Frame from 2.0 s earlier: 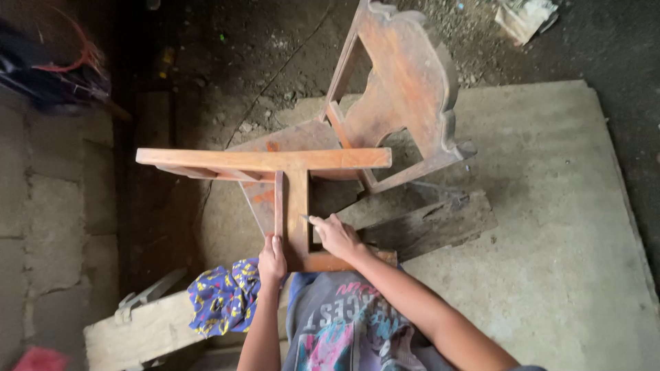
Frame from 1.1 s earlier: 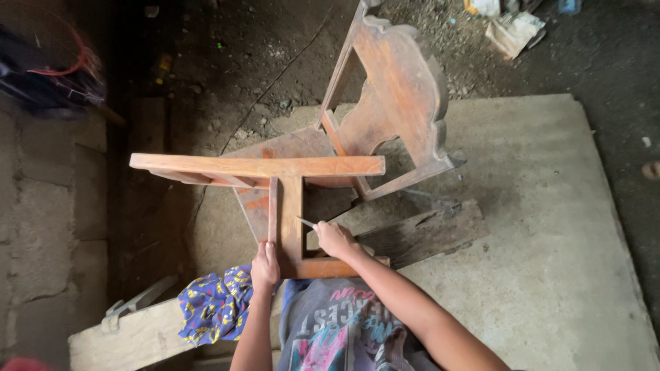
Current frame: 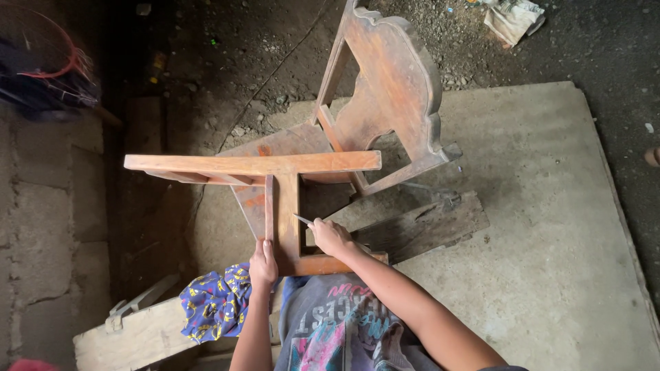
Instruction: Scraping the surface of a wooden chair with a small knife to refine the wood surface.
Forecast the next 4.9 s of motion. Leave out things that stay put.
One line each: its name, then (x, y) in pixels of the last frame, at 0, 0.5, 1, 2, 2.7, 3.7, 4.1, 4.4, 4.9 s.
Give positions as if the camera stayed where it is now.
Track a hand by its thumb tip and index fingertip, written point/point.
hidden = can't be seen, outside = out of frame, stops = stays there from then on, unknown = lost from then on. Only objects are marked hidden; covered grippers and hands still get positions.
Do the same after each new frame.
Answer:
small knife with pale handle: (308, 223) (308, 224) (308, 219) (433, 254) (333, 224) (302, 218) (305, 227) stops
left hand: (266, 242)/(270, 243) (266, 242)/(270, 243) (269, 241)/(270, 243) (329, 123)/(310, 108) outside (279, 254)/(269, 265) stops
right hand: (310, 226)/(318, 231) (310, 226)/(317, 232) (308, 219)/(317, 226) (434, 259)/(430, 275) (332, 225)/(341, 233) (297, 219)/(316, 220) (298, 228)/(318, 227) stops

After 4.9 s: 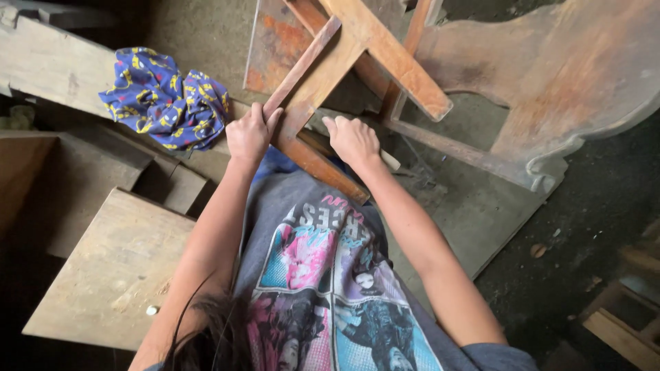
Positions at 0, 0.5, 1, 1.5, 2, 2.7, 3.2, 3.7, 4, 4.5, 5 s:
small knife with pale handle: (330, 123) (329, 118) (326, 112) (326, 112) (327, 111) (331, 106) (344, 102) (336, 104) (334, 107) (343, 90) (369, 56)
right hand: (326, 118)/(339, 130) (325, 115)/(338, 127) (324, 110)/(340, 124) (326, 112)/(340, 125) (326, 111)/(340, 124) (327, 104)/(343, 117) (341, 96)/(350, 113) (335, 102)/(342, 115) (332, 103)/(340, 116) (344, 91)/(348, 105) (368, 58)/(378, 55)

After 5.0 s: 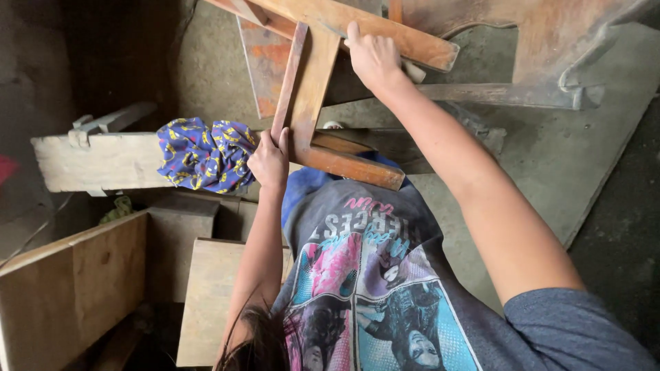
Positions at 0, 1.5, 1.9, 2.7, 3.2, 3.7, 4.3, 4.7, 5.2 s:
small knife with pale handle: (349, 39) (326, 127) (330, 126) (335, 99) (339, 77) (337, 69) (332, 96) (335, 66) (340, 73)
left hand: (285, 130)/(271, 138) (287, 130)/(271, 139) (286, 130)/(271, 136) (286, 129)/(271, 138) (282, 138)/(275, 138) (271, 139)/(277, 133) stops
right hand: (348, 41)/(357, 34) (333, 130)/(335, 123) (340, 130)/(338, 122) (342, 108)/(346, 96) (343, 86)/(349, 74) (352, 83)/(349, 78) (335, 103)/(336, 92) (345, 78)/(346, 75) (350, 81)/(349, 80)

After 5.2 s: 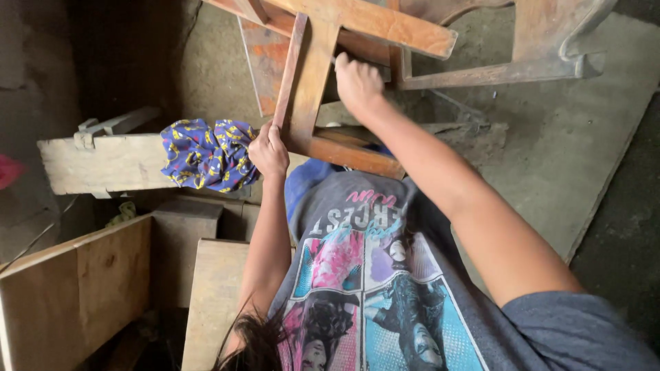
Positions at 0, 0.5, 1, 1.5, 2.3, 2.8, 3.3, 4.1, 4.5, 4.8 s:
small knife with pale handle: (336, 61) (336, 63) (335, 74) (340, 73) (336, 84) (320, 117) (334, 74) (328, 113) (326, 118) (393, 83)
left hand: (271, 128)/(276, 122) (270, 128)/(278, 121) (271, 129)/(275, 122) (272, 127)/(276, 119) (271, 127)/(275, 119) (270, 126)/(275, 119) (273, 128)/(278, 121) (273, 128)/(277, 120) (275, 128)/(279, 120) (314, 142)/(303, 117)
right hand: (347, 68)/(346, 67) (337, 70)/(344, 68) (338, 82)/(345, 71) (350, 82)/(353, 73) (347, 98)/(342, 79) (325, 125)/(327, 110) (330, 84)/(339, 77) (333, 119)/(337, 110) (335, 123)/(339, 121) (385, 88)/(387, 95)

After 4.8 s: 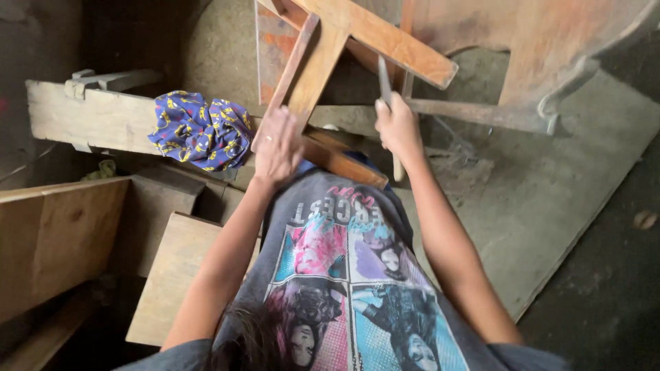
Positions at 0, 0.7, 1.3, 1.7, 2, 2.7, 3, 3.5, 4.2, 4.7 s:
small knife with pale handle: (388, 99) (423, 135) (389, 142) (420, 181) (394, 145) (369, 123) (319, 128) (320, 121) (315, 128) (311, 131)
left hand: (301, 139)/(295, 113) (334, 81)/(320, 53) (292, 172)/(275, 151) outside (338, 89)/(335, 56) (215, 209)/(204, 198) (372, 146)/(371, 129) (376, 149)/(352, 147) (361, 153)/(343, 153) (360, 147)/(341, 148)
right hand: (379, 102)/(380, 109) (423, 142)/(415, 141) (386, 135)/(375, 125) (422, 176)/(415, 163) (391, 147)/(382, 140) (366, 138)/(373, 128) (347, 162)/(354, 159) (351, 158)/(360, 163) (353, 161)/(364, 171) (354, 155)/(363, 165)

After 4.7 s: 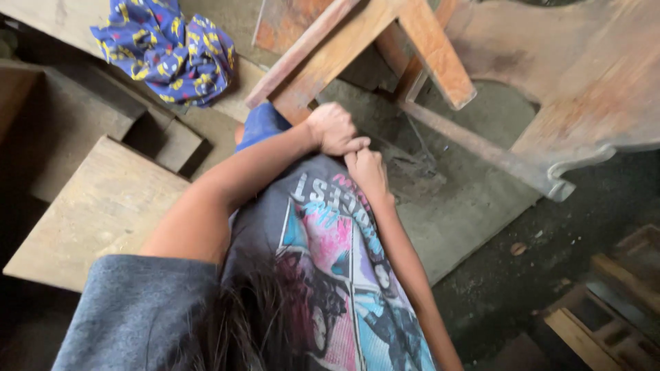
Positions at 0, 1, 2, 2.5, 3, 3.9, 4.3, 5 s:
small knife with pale handle: (315, 107) (318, 105) (310, 110) (312, 107) (310, 110) (318, 98) stops
left hand: (365, 144)/(341, 136) (371, 132)/(349, 127) (362, 143)/(338, 138) (366, 141)/(342, 136) (364, 136)/(340, 134) (370, 129)/(348, 128) (374, 124)/(350, 121) (373, 128)/(349, 129)
right hand: (352, 149)/(355, 160) (355, 139)/(360, 151) (347, 146)/(352, 158) (351, 143)/(353, 156) (348, 146)/(352, 159) (354, 138)/(362, 151) stops

